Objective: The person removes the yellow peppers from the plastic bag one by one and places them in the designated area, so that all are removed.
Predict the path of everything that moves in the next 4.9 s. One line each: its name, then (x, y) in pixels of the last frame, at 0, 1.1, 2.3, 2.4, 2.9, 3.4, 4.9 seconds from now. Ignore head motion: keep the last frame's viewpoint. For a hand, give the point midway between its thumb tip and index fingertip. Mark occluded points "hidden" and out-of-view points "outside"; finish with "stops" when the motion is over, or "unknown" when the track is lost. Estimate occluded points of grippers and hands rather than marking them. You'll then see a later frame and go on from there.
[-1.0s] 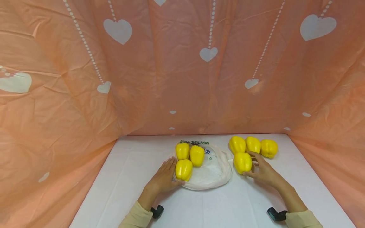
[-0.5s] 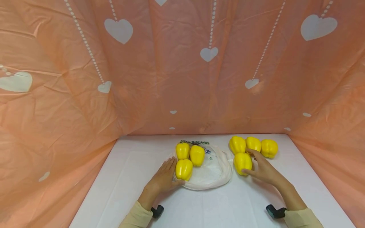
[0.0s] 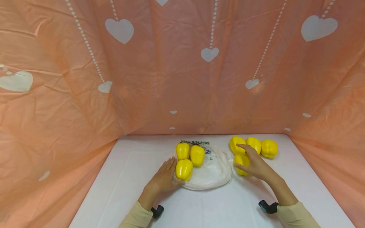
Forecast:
yellow bell pepper: (197, 156) (197, 156) (197, 155) (197, 155) (198, 155) (199, 156) (221, 154)
right hand: (233, 155) (209, 157) (197, 156) (197, 156) (197, 156) (199, 156) (223, 155)

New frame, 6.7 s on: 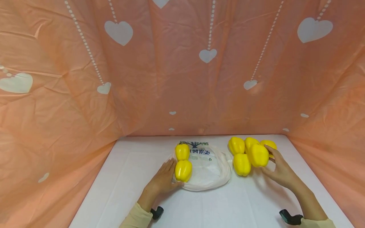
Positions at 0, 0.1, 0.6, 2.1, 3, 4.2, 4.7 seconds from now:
yellow bell pepper: (258, 155) (259, 156) (261, 161) (260, 165) stops
right hand: (260, 158) (261, 159) (262, 164) (258, 166) (247, 157) (212, 163) (200, 166)

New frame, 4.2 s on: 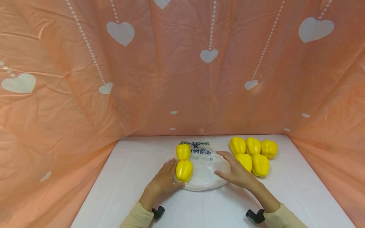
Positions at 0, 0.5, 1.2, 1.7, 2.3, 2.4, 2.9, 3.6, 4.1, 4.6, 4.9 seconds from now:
yellow bell pepper: (184, 171) (184, 171) (184, 171) (184, 171) (184, 170) (184, 171) (186, 170) (195, 166) (204, 163) (216, 159) (224, 157)
right hand: (213, 162) (201, 166) (189, 169) (184, 170) (183, 170) (183, 170) (185, 170) (194, 166) (204, 163) (217, 160) (226, 157)

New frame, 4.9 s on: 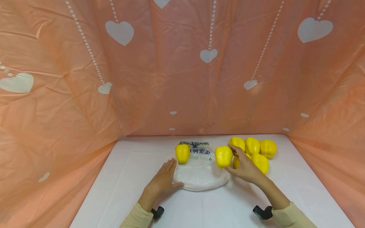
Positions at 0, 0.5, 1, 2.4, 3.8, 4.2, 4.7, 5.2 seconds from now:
yellow bell pepper: (224, 156) (236, 154) (252, 151) (278, 158) (278, 166) stops
right hand: (225, 157) (238, 155) (252, 152) (279, 157) (280, 166) (278, 160) (265, 153) (248, 153)

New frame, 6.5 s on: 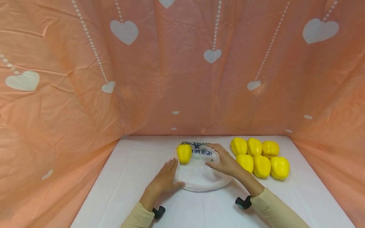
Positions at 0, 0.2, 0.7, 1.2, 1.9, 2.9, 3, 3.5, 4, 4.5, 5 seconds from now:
yellow bell pepper: (184, 154) (184, 154) (184, 154) (184, 154) (184, 154) (195, 152) (196, 152) (207, 153) (222, 159) (236, 170) (246, 183)
right hand: (204, 154) (199, 153) (189, 152) (185, 153) (184, 153) (195, 152) (197, 152) (209, 154) (224, 160) (238, 171) (248, 184)

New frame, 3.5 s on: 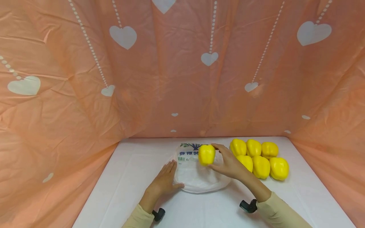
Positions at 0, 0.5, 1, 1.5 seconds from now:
yellow bell pepper: (206, 155) (221, 160) (235, 171) (245, 184)
right hand: (208, 156) (223, 161) (237, 172) (247, 185)

